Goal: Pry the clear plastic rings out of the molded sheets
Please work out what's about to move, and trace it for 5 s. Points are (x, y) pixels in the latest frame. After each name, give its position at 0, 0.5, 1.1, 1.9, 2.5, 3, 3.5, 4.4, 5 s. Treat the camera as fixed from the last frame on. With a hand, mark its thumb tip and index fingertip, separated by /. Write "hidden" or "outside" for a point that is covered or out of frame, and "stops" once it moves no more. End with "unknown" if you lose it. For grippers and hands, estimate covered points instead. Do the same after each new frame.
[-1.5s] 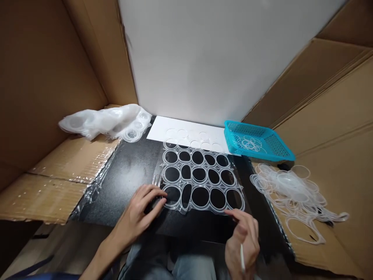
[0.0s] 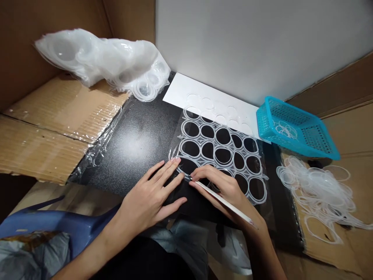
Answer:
white craft knife: (223, 201) (221, 199) (210, 211) (254, 182) (372, 199) (366, 230) (361, 248) (345, 251) (325, 234)
clear plastic ring: (188, 167) (188, 167) (188, 165) (204, 157) (278, 162) (286, 199) (281, 218) (267, 220) (263, 207)
left hand: (185, 198)/(185, 175) (184, 197)/(185, 174) (183, 194)/(187, 176) (185, 194)/(189, 177) (178, 197)/(184, 179) (257, 188)/(257, 175) (297, 220)/(279, 215) (280, 215)/(266, 215) (271, 197)/(258, 202)
right hand: (195, 185)/(193, 184) (195, 183)/(192, 183) (192, 179)/(188, 183) (226, 146)/(223, 148) (336, 161)/(322, 171) outside/(328, 217) (349, 227)/(321, 232) (339, 231)/(312, 236) (331, 220)/(303, 223)

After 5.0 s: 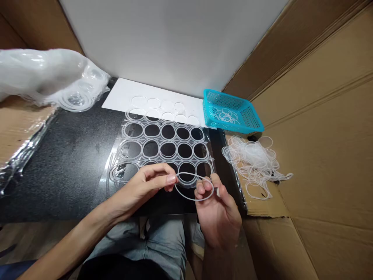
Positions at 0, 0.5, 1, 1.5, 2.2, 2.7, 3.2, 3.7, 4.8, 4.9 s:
white craft knife: (221, 194) (224, 199) (235, 206) (233, 205) (216, 199) (218, 199) (218, 196) (215, 190) stops
clear plastic ring: (194, 187) (191, 185) (196, 191) (194, 188) (182, 175) (184, 179) (182, 178) (180, 174) stops
left hand: (179, 177)/(175, 184) (178, 175)/(172, 182) (181, 179)/(175, 187) (178, 177)/(173, 187) (170, 161)/(171, 166) (172, 170)/(172, 175) (170, 170)/(172, 174) (168, 165)/(170, 170) (169, 168)/(171, 172) (170, 168)/(171, 173)
right hand: (220, 182)/(214, 190) (216, 186)/(211, 194) (224, 185)/(220, 194) (223, 185)/(217, 192) (203, 181)/(200, 189) (205, 180)/(202, 186) (203, 178)/(199, 178) (201, 173)/(198, 173) (199, 174)/(195, 173) (199, 174)/(194, 173)

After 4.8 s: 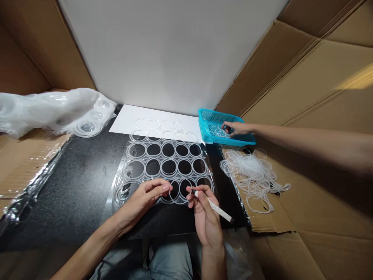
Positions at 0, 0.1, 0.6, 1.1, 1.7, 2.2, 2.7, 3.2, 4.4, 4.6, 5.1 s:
white craft knife: (214, 207) (214, 207) (218, 193) (214, 192) (216, 192) (216, 192) (217, 189) (214, 188) (197, 189) (197, 189) (204, 189)
clear plastic ring: (180, 192) (180, 192) (184, 175) (178, 171) (180, 170) (181, 172) (181, 173) (180, 173) (178, 181) (178, 180) (182, 178)
left hand: (170, 187)/(172, 191) (171, 187)/(172, 191) (177, 164)/(178, 168) (174, 161)/(178, 167) (168, 154)/(182, 164) (168, 154)/(182, 166) (170, 156)/(183, 166) (170, 156)/(182, 167) (177, 173)/(171, 182) (178, 174)/(172, 183) (179, 168)/(176, 178)
right hand: (198, 191)/(195, 190) (198, 191)/(194, 190) (197, 174)/(193, 175) (194, 173)/(191, 174) (197, 173)/(192, 174) (196, 173)/(194, 175) (201, 173)/(196, 175) (196, 171)/(191, 174) (180, 181)/(178, 183) (180, 180)/(180, 185) (192, 174)/(190, 181)

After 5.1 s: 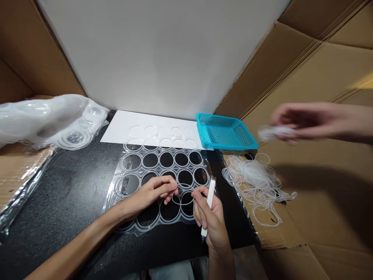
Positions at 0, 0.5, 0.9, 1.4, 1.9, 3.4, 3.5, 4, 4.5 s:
white craft knife: (208, 206) (210, 204) (210, 204) (209, 204) (209, 204) (218, 210) (217, 207) (216, 207) (213, 207)
clear plastic ring: (183, 194) (186, 194) (186, 193) (185, 193) (186, 193) (198, 213) (194, 206) (193, 197) (186, 197)
left hand: (180, 185)/(177, 194) (181, 187)/(181, 192) (181, 185)/(180, 192) (180, 184)/(180, 192) (180, 186)/(181, 192) (190, 209)/(199, 203) (182, 188)/(199, 209) (163, 164)/(198, 192) (162, 165)/(196, 190)
right hand: (195, 190)/(192, 196) (197, 188)/(192, 194) (196, 188)/(194, 193) (196, 188)/(192, 193) (197, 188)/(193, 194) (209, 201)/(204, 209) (208, 197)/(202, 204) (206, 195)/(199, 201) (202, 186)/(194, 185)

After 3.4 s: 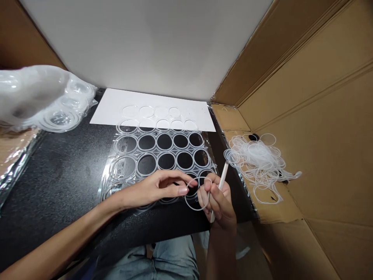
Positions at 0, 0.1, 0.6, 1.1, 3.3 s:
clear plastic ring: (197, 194) (193, 187) (192, 178) (184, 178) (274, 184)
left hand: (189, 190)/(199, 184) (180, 168)/(199, 190) (157, 143)/(198, 172) (156, 145)/(195, 170) (223, 126)/(291, 161)
right hand: (209, 182)/(204, 190) (209, 178)/(202, 185) (207, 176)/(199, 182) (202, 167)/(194, 167) outside

